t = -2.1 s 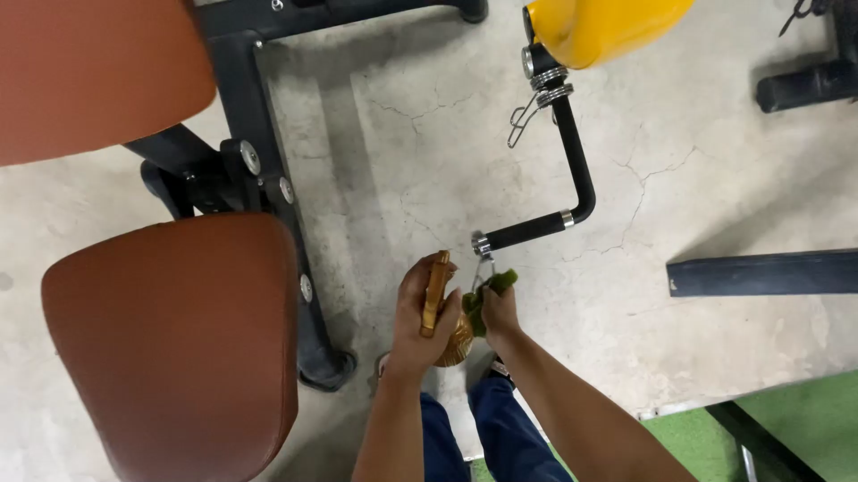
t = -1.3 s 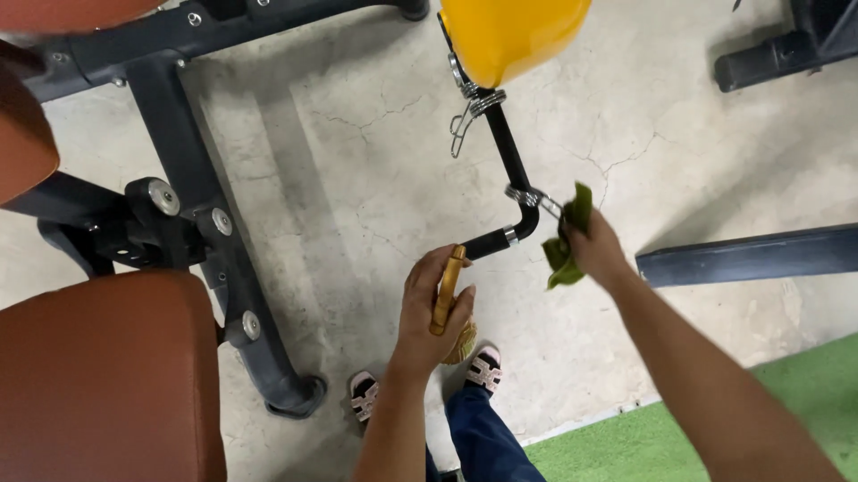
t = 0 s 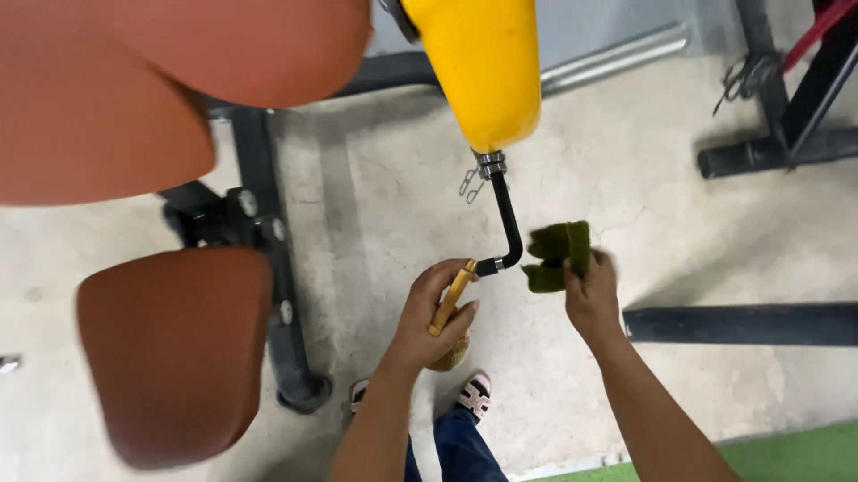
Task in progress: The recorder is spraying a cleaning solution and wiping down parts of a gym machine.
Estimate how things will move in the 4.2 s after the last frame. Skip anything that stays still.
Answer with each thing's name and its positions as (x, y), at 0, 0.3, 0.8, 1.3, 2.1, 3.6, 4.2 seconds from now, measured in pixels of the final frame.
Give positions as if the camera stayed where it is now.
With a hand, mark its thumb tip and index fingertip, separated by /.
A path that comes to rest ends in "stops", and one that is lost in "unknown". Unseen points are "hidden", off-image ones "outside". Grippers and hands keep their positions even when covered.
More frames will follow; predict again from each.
gold spray bottle: (450, 325) (438, 376) (417, 474) outside (187, 465) (131, 403) (131, 422)
green cleaning cloth: (559, 254) (529, 274) (490, 380) (526, 277) (391, 317) (272, 258) (149, 295)
left hand: (475, 304)/(471, 266) (467, 350)/(476, 303) (435, 446)/(455, 376) (392, 469)/(395, 387) (199, 444)/(177, 417) (140, 394)/(127, 381) (145, 423)/(154, 380)
right hand: (567, 264)/(575, 249) (578, 260)/(548, 245) (601, 275)/(512, 283) (534, 271)/(529, 265) (407, 304)/(387, 300) (277, 287)/(278, 252) (163, 326)/(140, 295)

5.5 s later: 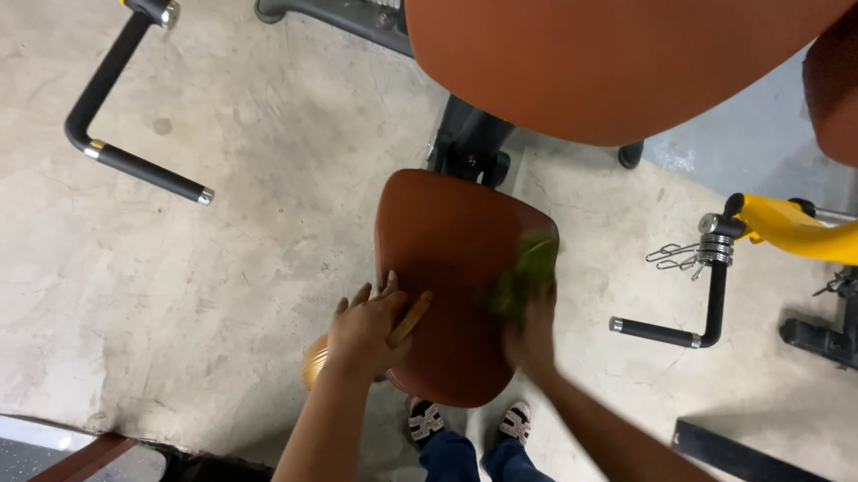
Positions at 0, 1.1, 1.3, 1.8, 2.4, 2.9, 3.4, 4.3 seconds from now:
gold spray bottle: (369, 340) (326, 361) (335, 367) (390, 339) (440, 272) (396, 269) (340, 215) (342, 180)
green cleaning cloth: (527, 273) (424, 278) (430, 166) (477, 286) (481, 267) (483, 199) (366, 170) (394, 117)
left hand: (405, 332)/(427, 296) (340, 353)/(327, 311) (352, 355)/(332, 317) (409, 318)/(400, 287) (452, 267)/(438, 227) (407, 254)/(396, 220) (345, 198)/(323, 160) (345, 172)/(321, 129)
right hand: (507, 314)/(522, 273) (436, 315)/(401, 289) (400, 193)/(417, 150) (482, 330)/(481, 296) (455, 314)/(479, 271) (463, 202)/(492, 172) (371, 195)/(364, 156) (408, 130)/(396, 112)

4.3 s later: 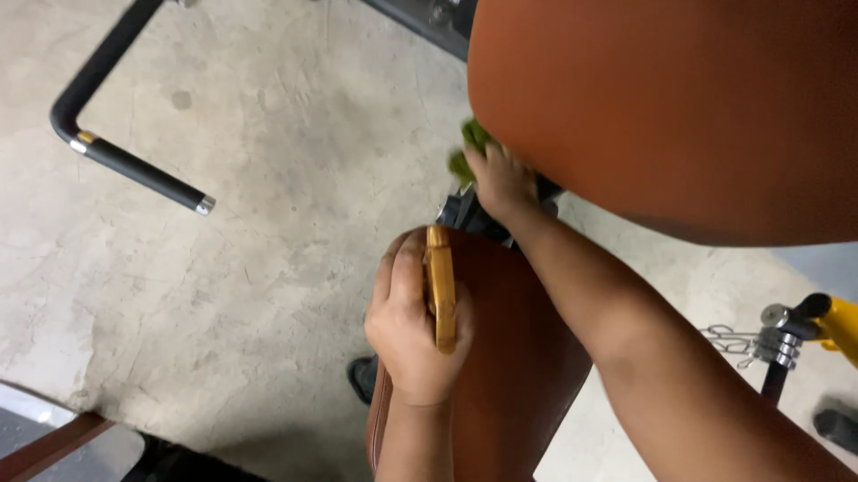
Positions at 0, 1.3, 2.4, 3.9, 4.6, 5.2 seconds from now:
gold spray bottle: (440, 295) (459, 307) (505, 343) (525, 370) (462, 393) outside
green cleaning cloth: (468, 151) (535, 224) (460, 204) (511, 263) (480, 330) (467, 376)
left hand: (443, 281)/(423, 228) (464, 294)/(449, 244) (516, 338)/(505, 293) (534, 364)/(520, 310) (473, 382)/(469, 333) outside/(444, 445)
right hand: (481, 169)/(470, 145) (570, 251)/(551, 234) (492, 234)/(472, 223) (503, 264)/(501, 258) (446, 398)/(451, 349) (402, 442)/(428, 392)

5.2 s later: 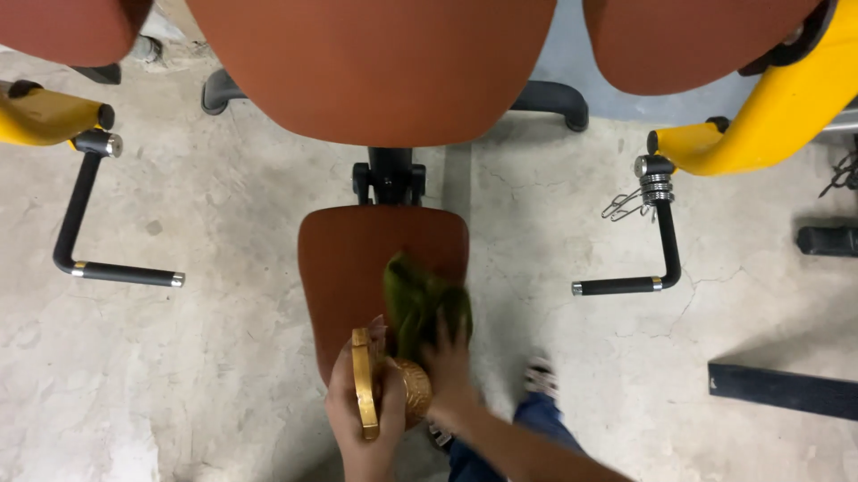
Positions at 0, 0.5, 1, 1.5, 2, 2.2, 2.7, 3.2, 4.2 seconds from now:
gold spray bottle: (386, 386) (525, 345) (603, 306) (594, 287) (621, 247) (634, 237) (636, 236) (646, 244) outside
green cleaning cloth: (425, 308) (484, 278) (650, 243) (606, 247) (651, 212) (655, 216) (648, 199) (673, 229) outside
left hand: (387, 365)/(366, 329) (522, 325)/(498, 292) (609, 286)/(603, 265) (602, 278)/(592, 254) (629, 245)/(625, 225) (644, 230)/(641, 214) (646, 230)/(643, 213) (656, 240)/(655, 219) outside
right hand: (392, 377)/(399, 332) (501, 295)/(489, 278) (637, 280)/(637, 265) (579, 271)/(576, 247) (661, 231)/(666, 218) (654, 245)/(667, 224) (654, 162)/(644, 161) (695, 212)/(664, 201) outside

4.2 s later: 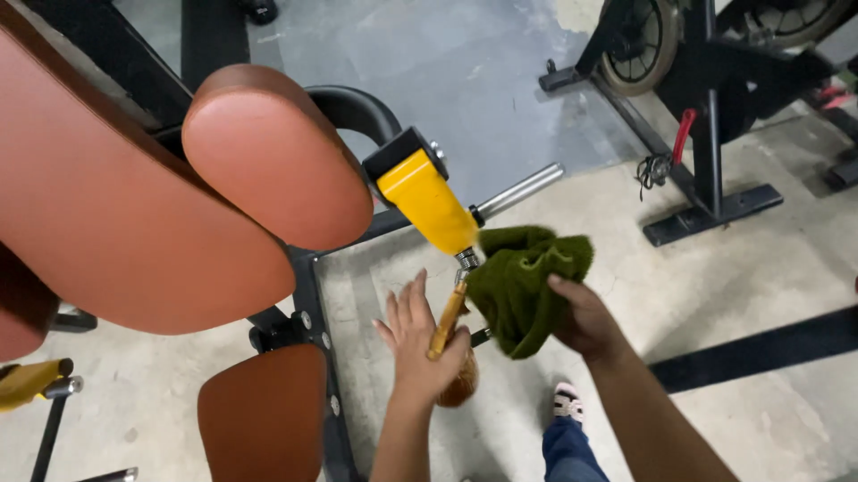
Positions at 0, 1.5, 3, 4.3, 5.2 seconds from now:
gold spray bottle: (453, 351) (409, 229) (472, 137) (467, 164) (461, 166)
green cleaning cloth: (526, 285) (450, 171) (419, 102) (439, 118) (477, 172)
left hand: (466, 335)/(420, 273) (414, 199)/(408, 178) (464, 105)/(416, 90) (456, 129)/(425, 109) (452, 130)/(403, 114)
right hand: (556, 276)/(527, 266) (461, 180)/(454, 163) (445, 134)/(421, 116) (448, 158)/(432, 111) (446, 154)/(436, 176)

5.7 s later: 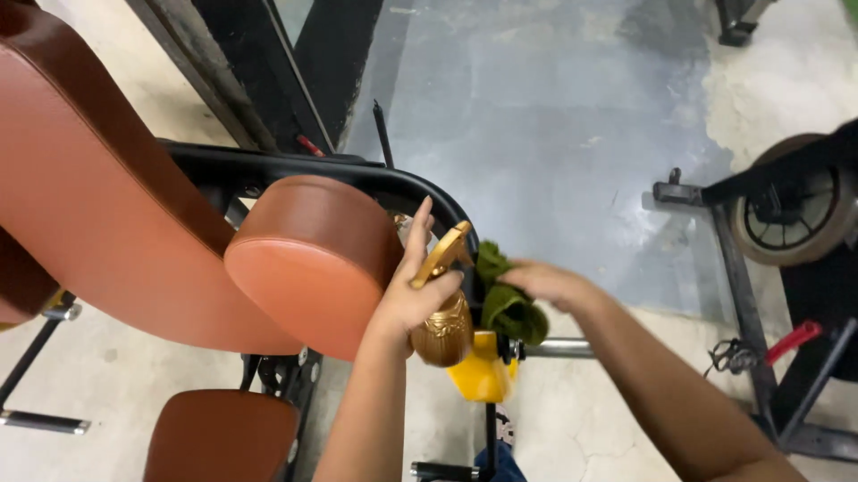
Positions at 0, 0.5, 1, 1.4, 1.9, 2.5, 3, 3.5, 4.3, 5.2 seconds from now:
gold spray bottle: (441, 305) (384, 335) (396, 336) (389, 340) (390, 337) (387, 356) (393, 351) (408, 350) (521, 394) (558, 334)
green cleaning cloth: (507, 297) (460, 286) (479, 293) (465, 284) (491, 295) (494, 254) (452, 287) (480, 270) (649, 303) (611, 281)
left hand: (458, 279)/(424, 203) (398, 317)/(395, 258) (410, 303)/(404, 262) (402, 310)/(413, 269) (406, 308)/(418, 274) (397, 330)/(416, 300) (399, 328)/(417, 302) (413, 325)/(429, 302) (532, 366)/(536, 339) (560, 320)/(547, 302)
right hand: (497, 277)/(484, 276) (469, 314)/(458, 285) (475, 320)/(471, 284) (469, 311)/(474, 292) (484, 303)/(491, 284) (493, 259)/(504, 227) (455, 289)/(440, 295) (478, 313)/(492, 277) (667, 313)/(653, 285) (620, 323)/(618, 306)

